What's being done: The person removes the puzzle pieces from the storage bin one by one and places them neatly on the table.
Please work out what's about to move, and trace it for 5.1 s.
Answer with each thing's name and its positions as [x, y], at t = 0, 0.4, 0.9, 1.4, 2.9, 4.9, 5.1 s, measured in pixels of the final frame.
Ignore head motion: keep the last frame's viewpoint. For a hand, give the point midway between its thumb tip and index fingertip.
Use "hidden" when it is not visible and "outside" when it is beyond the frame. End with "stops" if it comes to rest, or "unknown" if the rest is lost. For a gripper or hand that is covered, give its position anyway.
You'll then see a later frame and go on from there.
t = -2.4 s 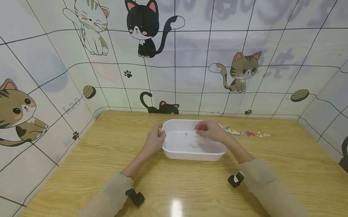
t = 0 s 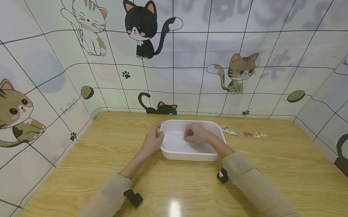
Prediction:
tiny pinkish puzzle piece: [184, 139] [183, 140] [186, 137] [197, 127] [253, 124] hidden [271, 135]
right hand: [187, 139] [187, 140] [188, 135] [200, 127] [258, 125] unknown

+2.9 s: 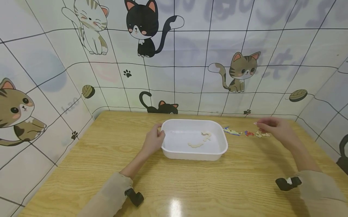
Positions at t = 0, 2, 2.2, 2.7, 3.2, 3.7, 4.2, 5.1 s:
tiny pinkish puzzle piece: [255, 124] hidden [273, 134] stops

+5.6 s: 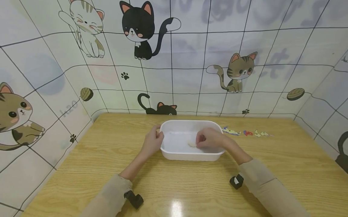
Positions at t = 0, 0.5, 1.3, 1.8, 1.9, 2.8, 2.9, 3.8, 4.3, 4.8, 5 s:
long curved purple puzzle piece: [194, 145] [192, 144] [192, 140] [193, 136] [195, 135] [228, 125] [231, 126] [234, 140] [233, 141] stops
right hand: [200, 146] [199, 143] [198, 138] [200, 135] [202, 134] [236, 126] [239, 126] [242, 138] [242, 140] [240, 143] [241, 140]

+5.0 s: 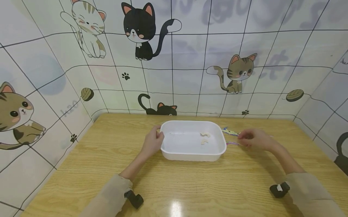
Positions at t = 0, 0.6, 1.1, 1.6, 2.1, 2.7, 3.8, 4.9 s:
small purple and yellow puzzle piece: [204, 142] [204, 142] [204, 142] [204, 142] [204, 142] hidden [196, 143] [197, 137]
right hand: [241, 141] [235, 132] [222, 131] [211, 133] [204, 137] [204, 139] [199, 142] [200, 137]

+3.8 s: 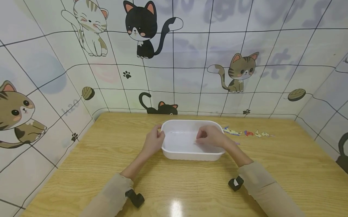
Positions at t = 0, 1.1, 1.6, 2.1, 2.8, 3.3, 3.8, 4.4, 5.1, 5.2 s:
small purple and yellow puzzle piece: [197, 142] [199, 137] [209, 131] [224, 129] [243, 135] [244, 143] stops
right hand: [200, 141] [202, 137] [213, 132] [229, 130] [247, 135] [247, 142] [249, 145] [249, 141] [236, 132] [233, 131]

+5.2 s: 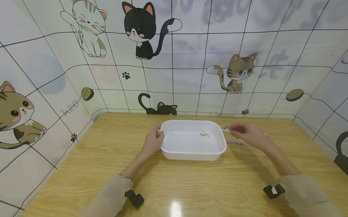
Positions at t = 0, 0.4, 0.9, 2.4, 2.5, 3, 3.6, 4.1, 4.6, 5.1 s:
bright pink puzzle piece: [205, 134] [205, 134] [205, 134] [198, 135] [198, 135] [197, 132] [207, 128] [222, 125] [239, 128] [251, 135]
right hand: [232, 131] [221, 129] [207, 132] [201, 136] [201, 136] [201, 134] [211, 131] [224, 128] [242, 131] [255, 136]

